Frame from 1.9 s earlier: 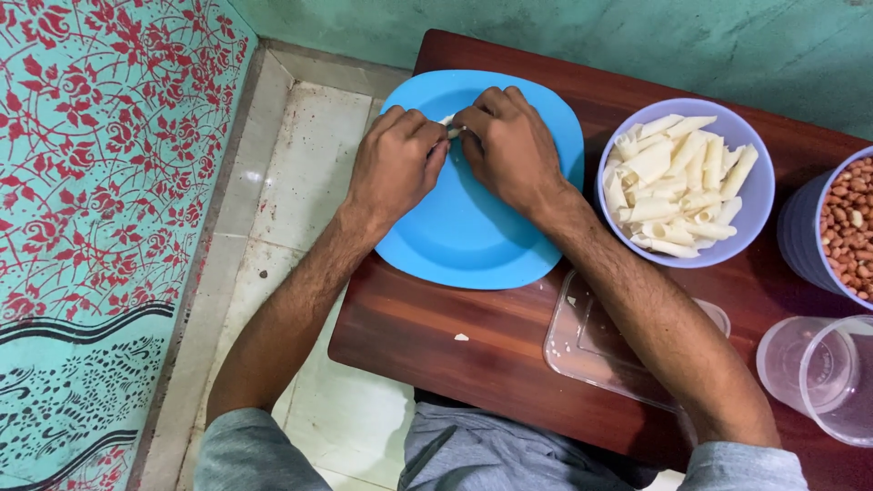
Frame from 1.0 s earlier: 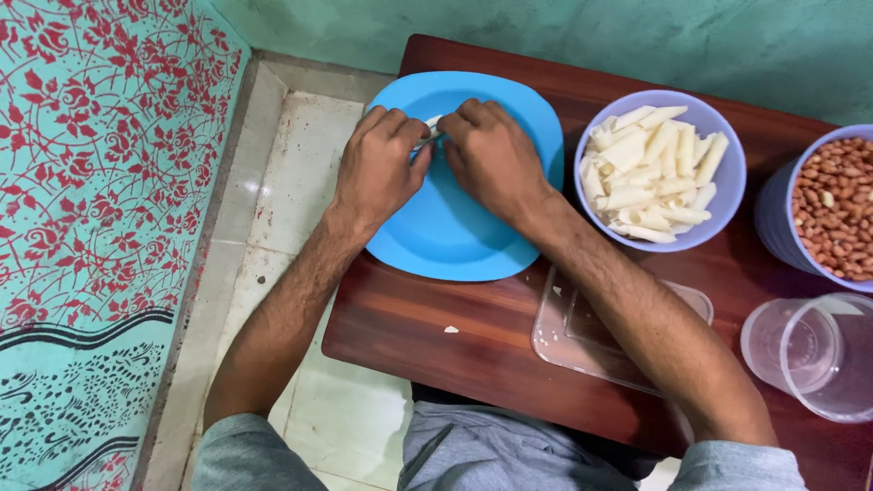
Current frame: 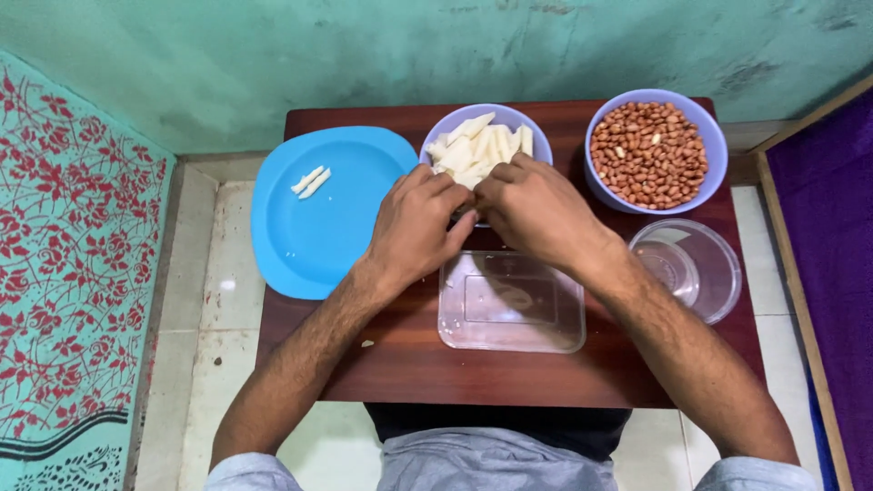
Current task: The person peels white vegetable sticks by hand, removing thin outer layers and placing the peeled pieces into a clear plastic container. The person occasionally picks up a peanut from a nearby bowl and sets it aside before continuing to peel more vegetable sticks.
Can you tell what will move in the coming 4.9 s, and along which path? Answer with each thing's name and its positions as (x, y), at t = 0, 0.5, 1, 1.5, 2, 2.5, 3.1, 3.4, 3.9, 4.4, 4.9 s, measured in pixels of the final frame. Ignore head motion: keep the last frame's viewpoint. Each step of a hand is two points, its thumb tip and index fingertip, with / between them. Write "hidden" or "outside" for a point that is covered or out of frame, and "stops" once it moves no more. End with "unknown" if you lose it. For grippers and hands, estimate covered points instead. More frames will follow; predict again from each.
flat white vegetable slice: hidden hidden (478, 202) (514, 297) (510, 287) (509, 285) (510, 267) (511, 267) (504, 268) (508, 268) (510, 278)
left hand: (471, 216)/(468, 205) (473, 212)/(476, 206) (481, 203)/(482, 205) (509, 318)/(500, 300) (502, 291)/(492, 285) (498, 286)/(504, 283) (499, 284)/(499, 270) (502, 290)/(499, 271) (497, 289)/(489, 284) (499, 289)/(494, 283) (504, 300)/(499, 292)
right hand: (491, 209)/(490, 206) (489, 202)/(491, 203) (494, 196)/(491, 195) (511, 291)/(507, 287) (510, 294)/(502, 272) (516, 285)/(502, 277) (525, 277)/(515, 254) (530, 270)/(515, 257) (513, 287)/(510, 280) (518, 284)/(521, 283) (516, 290)/(517, 287)

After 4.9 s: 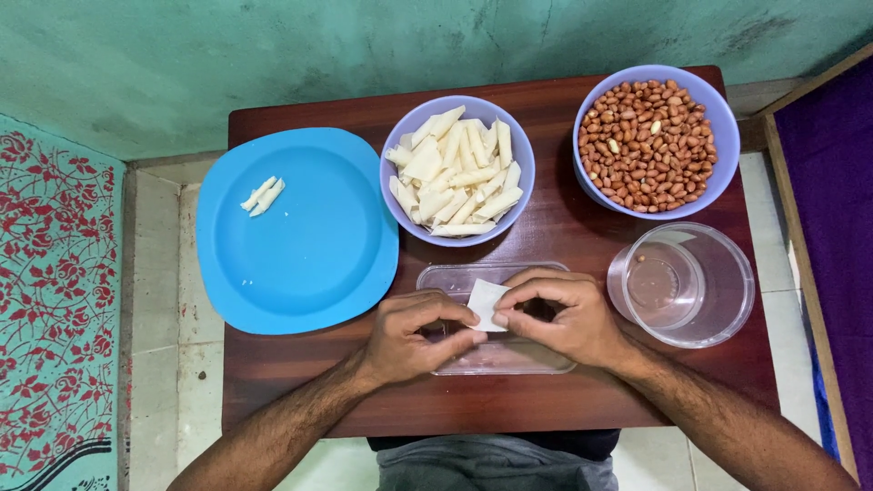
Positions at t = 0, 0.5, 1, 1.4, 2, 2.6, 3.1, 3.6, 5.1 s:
flat white vegetable slice: (488, 304) (487, 323) (494, 329) (491, 324) (488, 331) (482, 322) (479, 322) (480, 315) (482, 326)
left hand: (482, 331)/(476, 323) (477, 321)/(481, 316) (482, 326)/(483, 318) (477, 320)/(476, 314) (483, 321)/(478, 315) (474, 313)/(472, 303) (466, 305)/(468, 301) (462, 307)/(463, 299) (473, 317)/(476, 310)
right hand: (496, 317)/(497, 312) (495, 314)/(490, 307) (494, 312)/(489, 309) (491, 318)/(487, 306) (489, 317)/(482, 310) (493, 312)/(486, 307) (491, 315)/(485, 304) (496, 313)/(490, 293) (493, 313)/(486, 308)

